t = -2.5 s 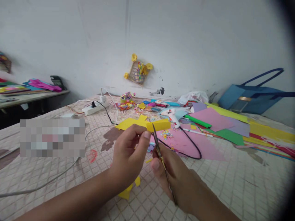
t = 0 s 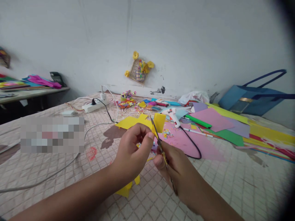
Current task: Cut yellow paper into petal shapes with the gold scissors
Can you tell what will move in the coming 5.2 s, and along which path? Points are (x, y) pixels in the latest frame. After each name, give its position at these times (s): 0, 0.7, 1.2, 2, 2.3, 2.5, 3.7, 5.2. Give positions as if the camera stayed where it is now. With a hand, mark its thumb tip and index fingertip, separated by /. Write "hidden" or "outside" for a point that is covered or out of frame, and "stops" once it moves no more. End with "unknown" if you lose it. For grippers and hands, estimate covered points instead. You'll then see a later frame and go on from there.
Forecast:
small folded yellow paper piece: (158, 123) (155, 123) (156, 125) (157, 124) (153, 127) stops
left hand: (151, 133)/(151, 140) (148, 135)/(148, 143) (149, 135)/(148, 143) (148, 129)/(150, 133) (145, 125)/(151, 118) (147, 127)/(152, 118) (149, 129)/(150, 117) (151, 131)/(142, 108)

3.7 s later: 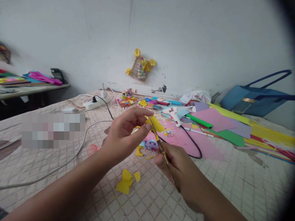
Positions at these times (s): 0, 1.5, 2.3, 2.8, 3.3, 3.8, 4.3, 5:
gold scissors: (162, 150) (162, 149) (162, 147) (163, 149) (164, 149) (163, 149) (159, 149) (162, 142)
small folded yellow paper piece: (155, 124) (156, 125) (158, 126) (158, 128) (158, 130) (157, 129) (155, 128) (149, 118)
left hand: (151, 127)/(153, 116) (153, 129)/(144, 106) (152, 125)/(151, 131) (155, 130)/(151, 138) (155, 132)/(152, 142) (153, 130)/(152, 140) (153, 128)/(157, 111) (149, 118)/(149, 122)
right hand: (152, 155)/(158, 164) (152, 154)/(157, 161) (153, 154)/(157, 161) (153, 154)/(158, 163) (152, 156)/(157, 161) (151, 154)/(156, 160) (152, 152)/(159, 158) (158, 143)/(165, 153)

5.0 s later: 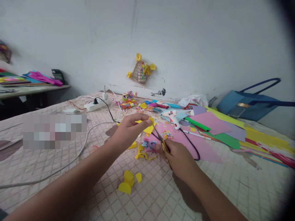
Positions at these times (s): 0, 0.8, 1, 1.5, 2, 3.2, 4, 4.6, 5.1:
gold scissors: (163, 144) (170, 144) (167, 147) (165, 149) (164, 150) (162, 146) (163, 148) (170, 139) (191, 134)
small folded yellow paper piece: (151, 121) (157, 128) (156, 127) (154, 129) (154, 131) (154, 130) (151, 131) (154, 130) (142, 162)
left hand: (151, 121)/(151, 124) (159, 131)/(154, 135) (157, 129)/(153, 134) (156, 132)/(152, 135) (155, 133)/(152, 136) (155, 132)/(152, 136) (152, 134)/(149, 137) (156, 132)/(153, 135) (142, 159)/(149, 165)
right hand: (159, 145)/(165, 154) (161, 145)/(167, 153) (158, 150)/(164, 156) (156, 150)/(162, 158) (156, 151)/(163, 160) (152, 153)/(158, 158) (154, 154)/(159, 161) (163, 141)/(165, 155) (201, 119)/(182, 135)

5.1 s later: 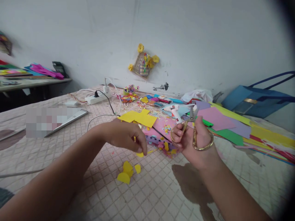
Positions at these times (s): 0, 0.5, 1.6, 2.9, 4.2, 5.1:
gold scissors: (192, 128) (213, 123) (203, 122) (167, 141) (183, 135) (178, 132)
small folded yellow paper piece: (140, 154) (128, 168) stops
large notched yellow paper sheet: (138, 117) (138, 117) (141, 108) (168, 117) (165, 90) (152, 127)
left hand: (141, 151)/(147, 158) (133, 159)/(139, 166) (133, 107)/(131, 105) (147, 117)/(146, 118) (147, 109)/(147, 104) (146, 120)/(147, 120)
right hand: (204, 112)/(183, 129) (229, 113)/(200, 124) (198, 116)/(185, 125) (162, 147)/(160, 135) (173, 127)/(175, 135) (169, 134)/(174, 132)

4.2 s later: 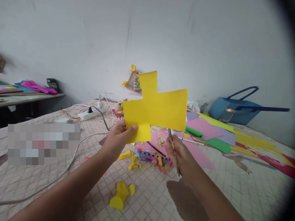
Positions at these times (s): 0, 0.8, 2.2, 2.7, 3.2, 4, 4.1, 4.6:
gold scissors: (174, 149) (170, 146) (174, 146) (167, 159) (168, 160) (165, 156) stops
large notched yellow paper sheet: (153, 110) (144, 144) (136, 143) (130, 139) (137, 143) (136, 143) stops
left hand: (139, 126)/(140, 121) (139, 136)/(140, 136) (138, 133)/(140, 131) (129, 128)/(133, 126) (134, 131)/(138, 125) (133, 130)/(134, 127) stops
right hand: (164, 142)/(167, 149) (161, 149)/(166, 147) (162, 141)/(162, 145) (157, 163)/(161, 164) (156, 161)/(160, 164) (156, 159)/(163, 165) (156, 159)/(161, 166) (154, 158)/(158, 167)

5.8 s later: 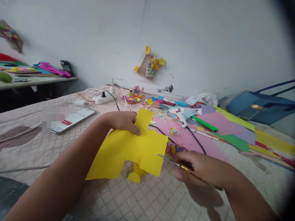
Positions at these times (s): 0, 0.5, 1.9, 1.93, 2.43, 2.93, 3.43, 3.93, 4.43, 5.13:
gold scissors: (183, 167) (179, 167) (174, 166) (174, 166) (174, 166) (175, 166) (174, 165) (182, 157) (180, 154) (176, 149)
large notched yellow paper sheet: (132, 147) (132, 147) (133, 149) (133, 149) (133, 149) (133, 148) (134, 149) (132, 143) (144, 125) (147, 128)
left hand: (140, 136)/(145, 137) (141, 139)/(145, 140) (142, 141)/(146, 142) (141, 141)/(146, 142) (140, 140)/(143, 143) (141, 140)/(143, 142) (142, 141)/(146, 141) (140, 135)/(144, 134) (147, 118)/(149, 114) (149, 115)/(149, 112)
right hand: (175, 175)/(176, 170) (172, 175)/(178, 176) (171, 179)/(179, 179) (171, 179)/(179, 179) (173, 175)/(180, 182) (176, 179)/(179, 179) (173, 176)/(178, 181) (175, 163)/(179, 163) unknown

